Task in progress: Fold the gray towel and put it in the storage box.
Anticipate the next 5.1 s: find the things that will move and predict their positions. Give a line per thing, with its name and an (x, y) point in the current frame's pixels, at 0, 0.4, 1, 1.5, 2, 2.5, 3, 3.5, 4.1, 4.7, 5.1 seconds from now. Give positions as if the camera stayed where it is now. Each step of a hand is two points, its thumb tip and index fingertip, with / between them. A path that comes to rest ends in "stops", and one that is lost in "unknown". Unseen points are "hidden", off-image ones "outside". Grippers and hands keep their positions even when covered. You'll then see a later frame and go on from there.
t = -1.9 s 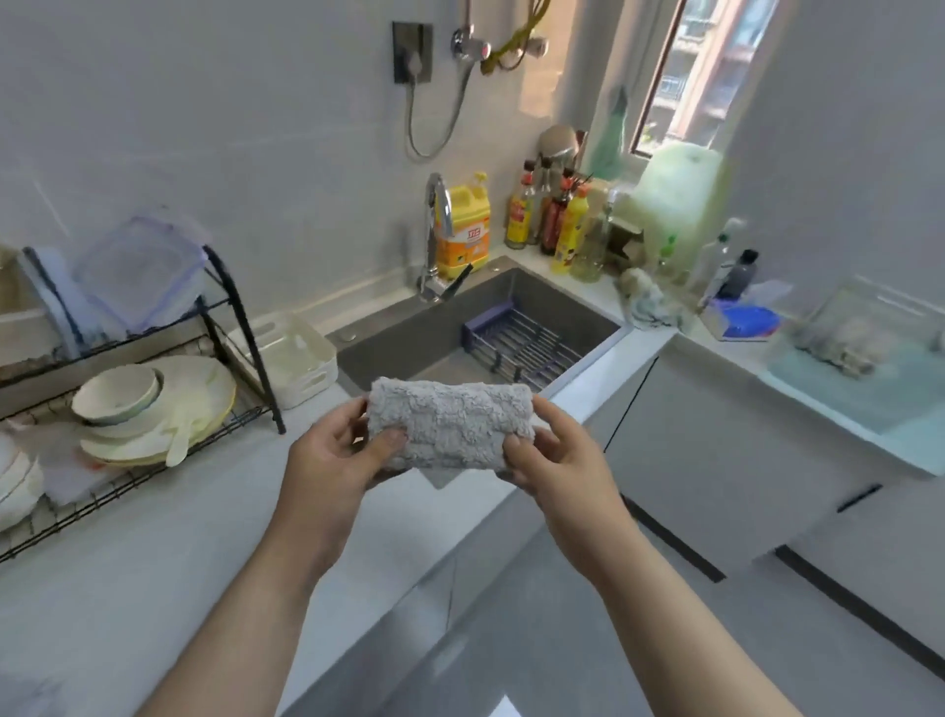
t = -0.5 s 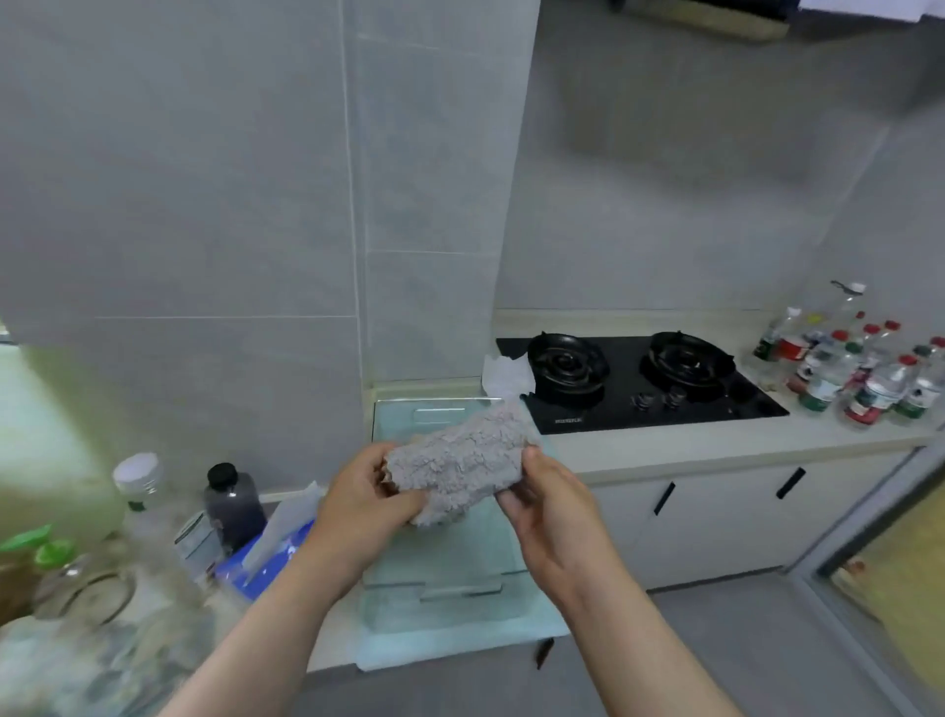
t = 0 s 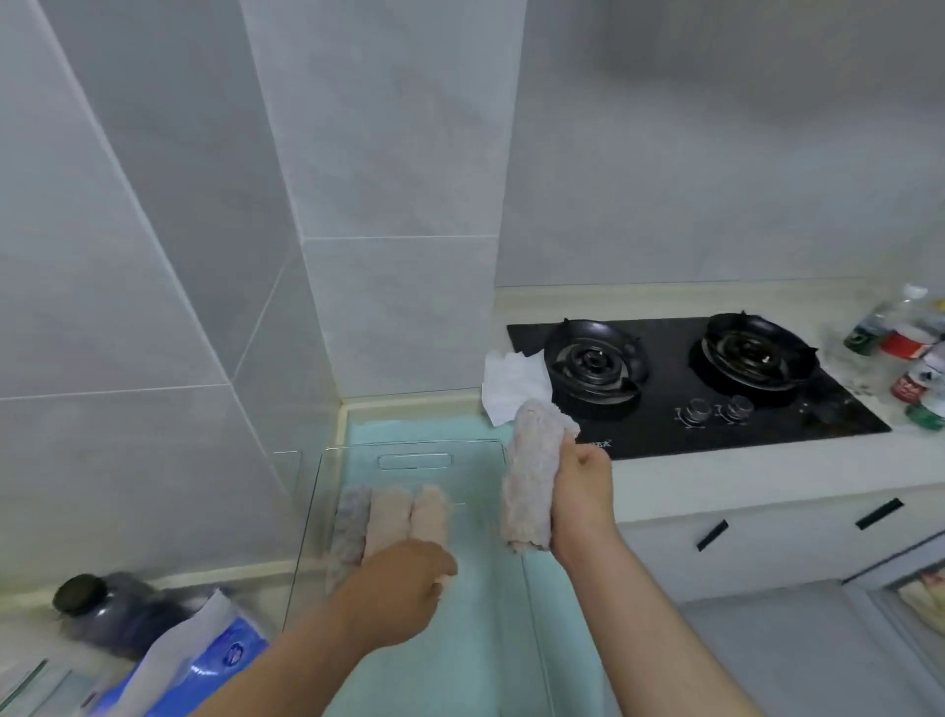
gray towel: (533, 473) (477, 504) (435, 533) (432, 536) (458, 503) (471, 536) (471, 536) (471, 536) hidden hidden hidden
left hand: (440, 574)/(457, 562) (445, 550)/(447, 528) (418, 548)/(427, 530) (419, 549)/(427, 536) (405, 551)/(412, 515) (388, 476)/(402, 476) (323, 475)/(355, 465) unknown
right hand: (559, 434)/(560, 464) (508, 491)/(500, 478) (456, 530)/(444, 516) (440, 520)/(421, 513) (442, 521)/(470, 517) (448, 468)/(454, 444) (514, 442)/(495, 432) outside unknown

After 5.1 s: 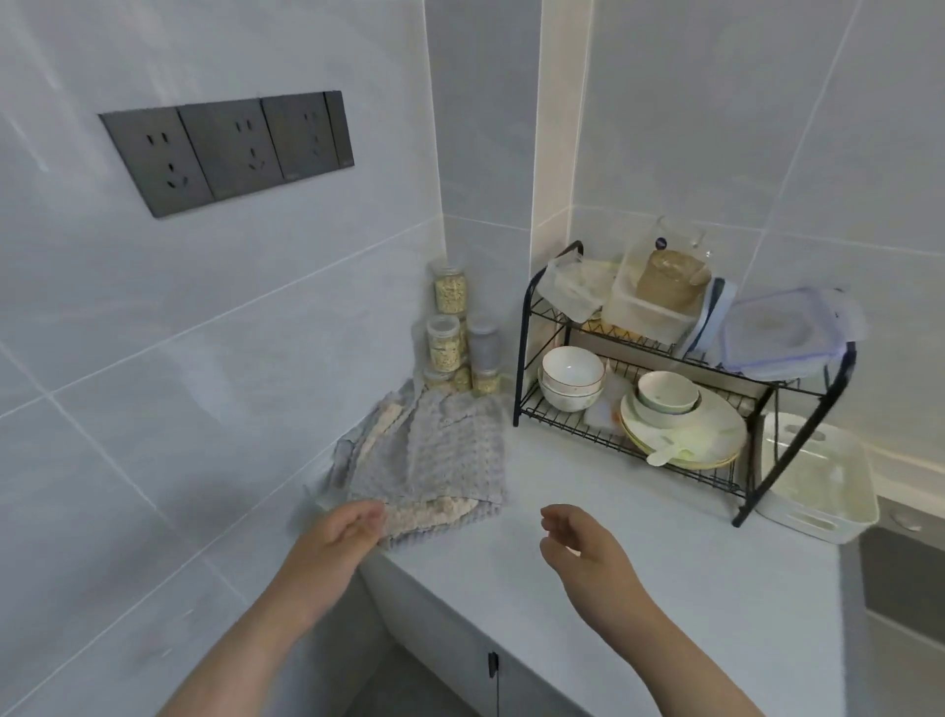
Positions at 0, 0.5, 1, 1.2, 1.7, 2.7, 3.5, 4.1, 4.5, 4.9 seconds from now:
gray towel: (446, 446) (447, 441) (439, 426) (442, 410) (534, 539) (564, 593) (602, 578) (574, 611) (571, 618) (598, 616)
left hand: (383, 520)/(391, 509) (407, 494)/(420, 476) (389, 423)/(397, 421) (375, 397)/(390, 396) (472, 442)/(483, 453) (522, 557)/(503, 555) (560, 475)/(566, 480) (489, 569)/(484, 580) (507, 578)/(495, 569) (541, 643)/(597, 563)
right hand: (546, 543)/(538, 514) (467, 493)/(467, 471) (454, 455)/(473, 429) (488, 448)/(483, 448) (633, 561)/(630, 569) (652, 700)/(639, 664) (734, 576)/(718, 572) outside outside (667, 674)/(674, 674)

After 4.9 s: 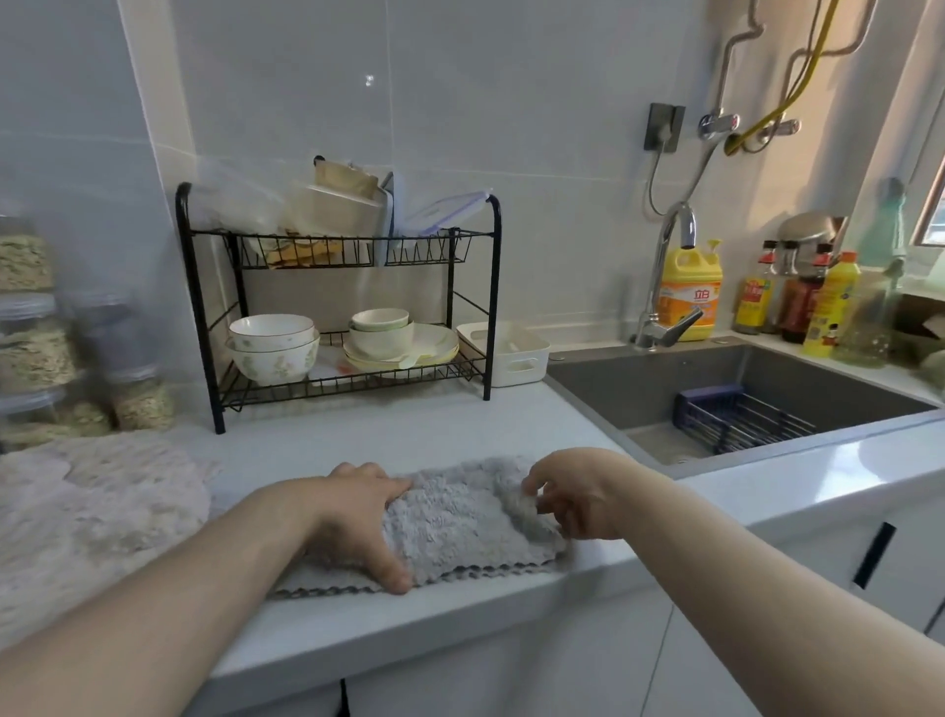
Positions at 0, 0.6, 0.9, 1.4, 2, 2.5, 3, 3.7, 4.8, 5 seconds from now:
gray towel: (443, 525) (492, 508) (430, 531) (421, 510) (417, 501) (420, 462) (419, 465) (417, 450) (737, 229) outside
left hand: (407, 587)/(412, 470) (298, 506)/(296, 513) (267, 506)/(292, 502) (264, 511)/(282, 515) (397, 476)/(398, 469) (380, 470)/(395, 446) (393, 474)/(379, 442) (377, 468)/(374, 437) (668, 230)/(651, 211) (936, 213)/(927, 184)
right hand: (531, 496)/(534, 497) (537, 410)/(528, 395) (392, 475)/(399, 468) (451, 506)/(471, 511) (444, 466)/(439, 443) (462, 466)/(452, 443) (471, 464)/(452, 444) (456, 467)/(453, 440) (813, 251)/(823, 216) outside

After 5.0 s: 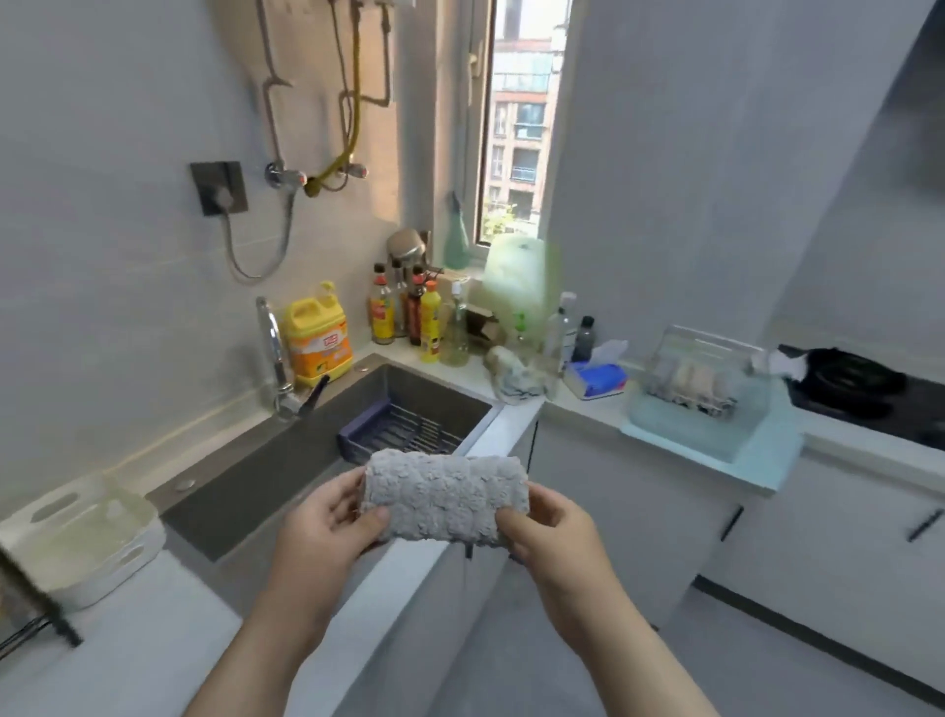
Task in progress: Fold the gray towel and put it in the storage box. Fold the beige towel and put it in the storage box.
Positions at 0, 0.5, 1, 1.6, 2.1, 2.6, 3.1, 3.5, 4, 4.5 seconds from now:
gray towel: (444, 498) (695, 382) (705, 333) (709, 389) (647, 422) (657, 396) (659, 389) (665, 389) (665, 389) hidden
left hand: (385, 516)/(383, 471) (660, 378)/(656, 353) (669, 334)/(684, 313) (669, 341)/(677, 335) (653, 343)/(664, 350) (657, 338)/(666, 347) (647, 333)/(660, 341) (627, 309)/(637, 320) (579, 374)/(599, 380) outside
right hand: (497, 527)/(481, 497) (741, 400)/(752, 390) (736, 351)/(730, 331) (721, 372)/(713, 370) (670, 394)/(668, 403) (665, 362)/(648, 371) (679, 361)/(666, 369) (701, 355)/(707, 359) (676, 359)/(663, 362) (576, 534)/(560, 541)

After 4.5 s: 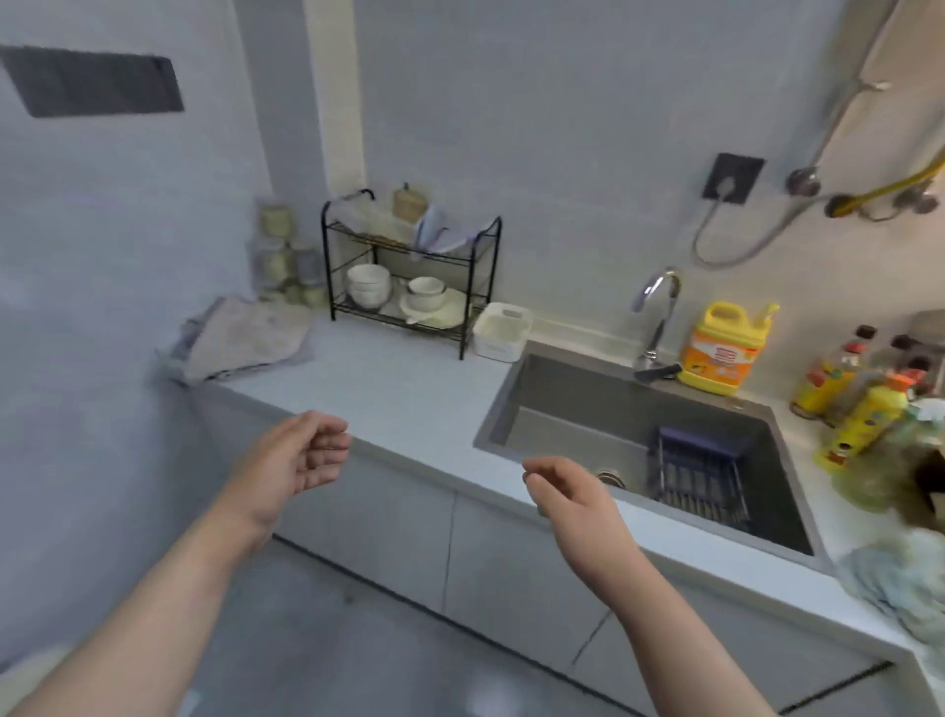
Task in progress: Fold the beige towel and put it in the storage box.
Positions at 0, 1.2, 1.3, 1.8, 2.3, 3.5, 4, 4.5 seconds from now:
beige towel: (248, 334) (248, 334) (248, 334) (251, 361) (245, 337) (365, 291) (372, 377) (378, 401)
left hand: (319, 411)/(343, 428) (188, 300)/(197, 297) (205, 288)/(213, 282) (226, 316)/(240, 310) (201, 304)/(206, 300) (329, 270)/(320, 267) (335, 373)/(319, 376) (359, 339)/(370, 336)
right hand: (529, 478)/(520, 468) (293, 299)/(293, 299) (296, 295)/(293, 295) (273, 310)/(274, 299) (269, 305)/(257, 294) (400, 286)/(397, 283) (383, 386)/(395, 396) (449, 365)/(459, 358)

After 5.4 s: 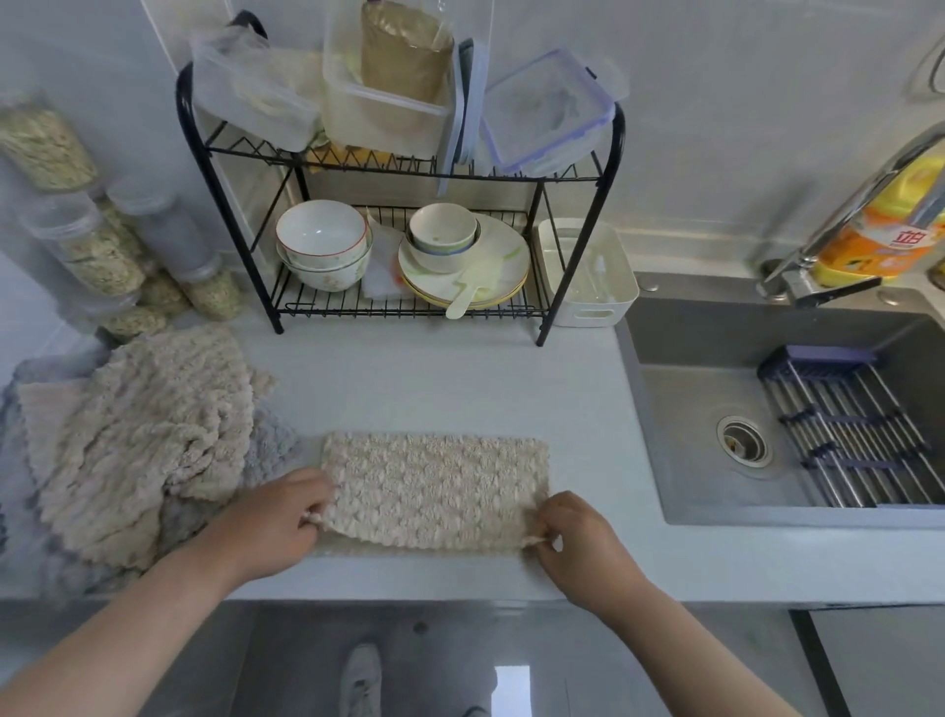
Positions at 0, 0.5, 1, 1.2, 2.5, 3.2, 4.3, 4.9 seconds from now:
beige towel: (431, 492) (447, 498) (530, 473) (516, 458) (451, 453) (450, 419) (645, 372) outside
left hand: (305, 527)/(315, 521) (415, 510)/(411, 432) (525, 510)/(515, 416) (408, 445)/(393, 412) (373, 456)/(350, 397) (412, 409)/(426, 384) (603, 383)/(608, 307) outside
right hand: (545, 545)/(544, 548) (541, 490)/(551, 489) (611, 480)/(615, 474) (605, 439)/(605, 417) (479, 452)/(488, 418) (489, 429)/(479, 395) (711, 426)/(759, 369) unknown

